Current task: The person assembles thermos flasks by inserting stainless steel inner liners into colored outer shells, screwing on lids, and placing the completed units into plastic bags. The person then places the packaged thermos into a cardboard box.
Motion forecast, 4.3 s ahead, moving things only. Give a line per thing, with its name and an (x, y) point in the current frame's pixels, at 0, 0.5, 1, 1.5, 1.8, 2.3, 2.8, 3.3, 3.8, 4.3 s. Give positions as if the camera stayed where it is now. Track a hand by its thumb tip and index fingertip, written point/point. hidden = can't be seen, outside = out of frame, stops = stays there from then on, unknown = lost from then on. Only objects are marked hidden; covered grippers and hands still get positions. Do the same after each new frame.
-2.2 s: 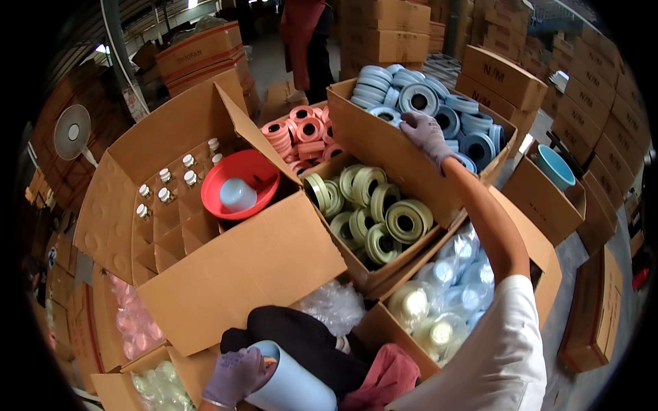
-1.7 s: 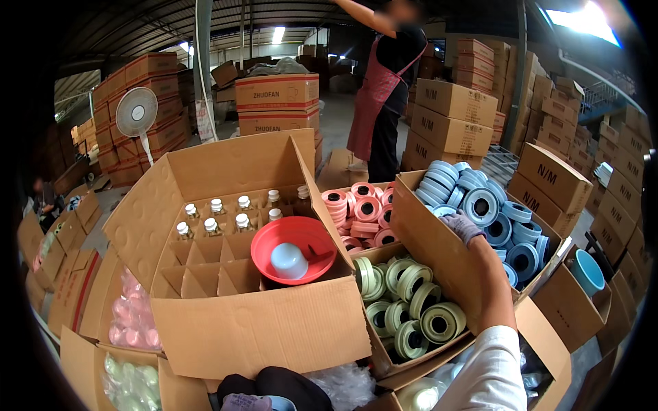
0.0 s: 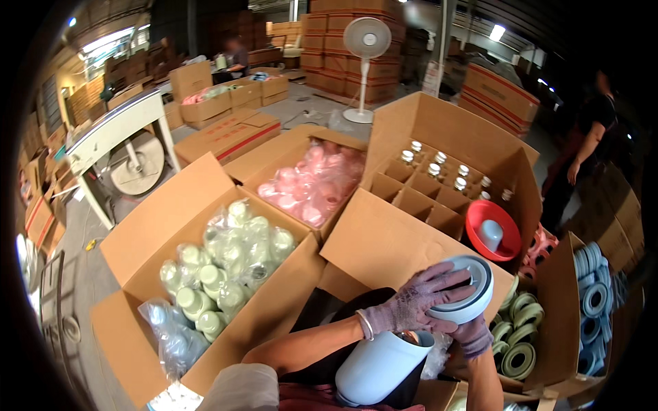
blue thermos body: (380, 367) (380, 367) (404, 353) (403, 362) (392, 403) (429, 375) (436, 380) (441, 372) (435, 367) (424, 372)
blue thermos base ring: (460, 289) (475, 272) (408, 322) (406, 333) outside (456, 391) (472, 382) (463, 385) (454, 375) (457, 383)
left hand: (450, 325)/(467, 283) (473, 322)/(489, 280) (388, 339)/(408, 316) (391, 314)/(408, 300) (372, 366)/(374, 371) (398, 356)/(408, 349) (403, 349)/(403, 349) (404, 345)/(409, 341) (394, 351)/(394, 342) (387, 349)/(393, 345)
right hand: (449, 304)/(443, 281) (449, 289)/(449, 275) (441, 308)/(426, 301) (421, 359)/(421, 334) (448, 390)/(446, 381) (456, 382)/(462, 363) outside/(478, 362) (480, 384)/(474, 355) (466, 357)/(464, 336) (456, 385)/(460, 352)

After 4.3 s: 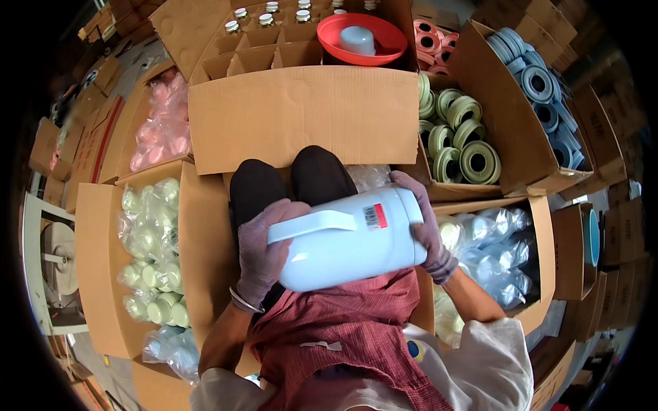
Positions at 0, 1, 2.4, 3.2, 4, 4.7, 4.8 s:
blue thermos body: (344, 241) (288, 149) (209, 119) (240, 208) (264, 231) (318, 247) (322, 252)
blue thermos base ring: (412, 226) (329, 97) (204, 50) (284, 187) (324, 219) hidden hidden
blue cup lid: (357, 41) (357, 41) (234, 211) hidden hidden (308, 153) (305, 169)
red pronged tool: hidden hidden (364, 52) (300, 135) (356, 207) (367, 99) (368, 89)
left hand: (295, 229)/(301, 219) (228, 169)/(227, 154) (189, 149)/(195, 131) (236, 170)/(251, 171) (215, 198)/(222, 192) (306, 227)/(311, 203) (308, 236)/(312, 220)
right hand: (411, 230)/(395, 184) (343, 74)/(341, 39) (361, 58)/(362, 48) (321, 174)/(302, 166) (333, 211)/(345, 208) (374, 38)/(374, 33) (373, 41)/(374, 36)

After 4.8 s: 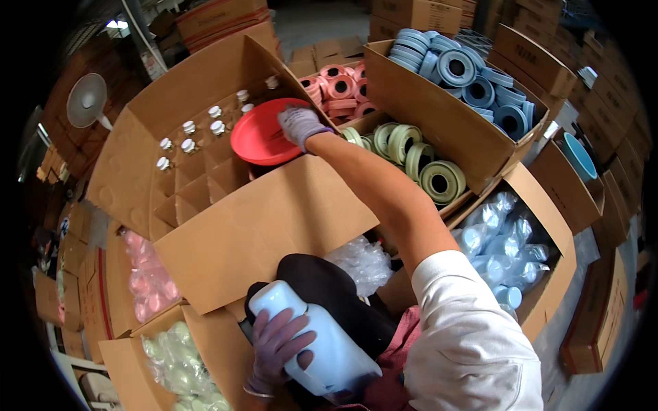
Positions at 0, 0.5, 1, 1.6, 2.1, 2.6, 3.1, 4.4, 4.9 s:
blue thermos body: (329, 351) (326, 364) (321, 359) (321, 359) (321, 359) (321, 359) (321, 359) outside outside
blue cup lid: (276, 301) (275, 315) (272, 314) (272, 314) (272, 314) (272, 314) (272, 314) outside outside
red pronged tool: (295, 191) (282, 141) stops
clear plastic bag: hidden hidden hidden (499, 272) (316, 226) (211, 202) (216, 221) outside outside
left hand: (308, 351)/(304, 337) (301, 373)/(291, 357) (240, 365)/(227, 346) (210, 336)/(206, 317) (274, 277)/(276, 262) (272, 255)/(249, 219) (223, 270)/(216, 256) outside outside
right hand: (281, 130)/(280, 123) (390, 300)/(389, 293) (495, 276)/(499, 269) (502, 262)/(506, 260) (233, 149)/(233, 162) (263, 225)/(244, 196) (272, 216)/(271, 207) (282, 397)/(271, 394) (274, 353)/(259, 353)

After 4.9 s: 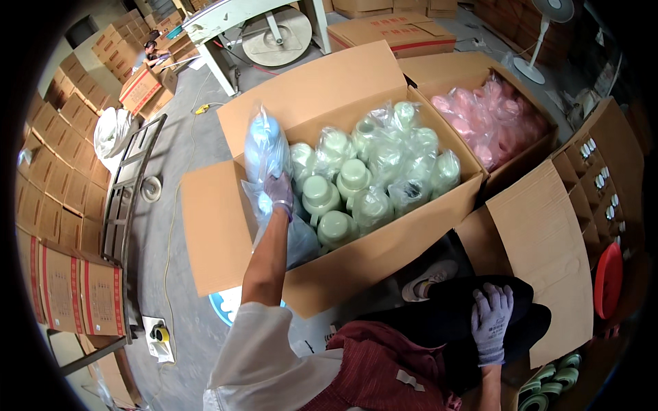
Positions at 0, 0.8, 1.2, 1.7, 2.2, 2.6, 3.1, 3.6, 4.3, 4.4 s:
blue thermos body: (268, 162) (272, 180) stops
blue cup lid: (263, 128) (265, 169) hidden hidden hidden hidden hidden hidden hidden hidden
clear plastic bag: (267, 154) (269, 176) stops
green thermos shell: (337, 236) (334, 225) (492, 256) (468, 331) (478, 324) (478, 324) (478, 324) (478, 324) (425, 296) (429, 295)
green cup lid: (333, 225) (329, 208) (434, 286) (610, 265) (605, 294) stops
red plastic bowl: (608, 281) (608, 281) (608, 281) (608, 281) (604, 279) (600, 293) (611, 284) (610, 293) stops
shiny steel inner liner: (617, 243) (617, 243) (617, 243) (617, 243) (617, 243) (607, 244) (644, 230) (597, 267) (454, 355) (460, 347)
left hand: (286, 172)/(281, 177) (330, 227)/(340, 188) (442, 312)/(452, 268) (605, 272)/(620, 240) (588, 291)/(594, 281) (586, 306)/(596, 293) (602, 269)/(608, 242) (610, 254)/(614, 203) (414, 284)/(427, 259) (414, 286)/(430, 260)
right hand: (479, 305)/(482, 291) (472, 293)/(476, 280) (555, 282)/(548, 263) (544, 339)/(538, 338) (633, 254)/(630, 255) (605, 241)/(612, 236) unknown

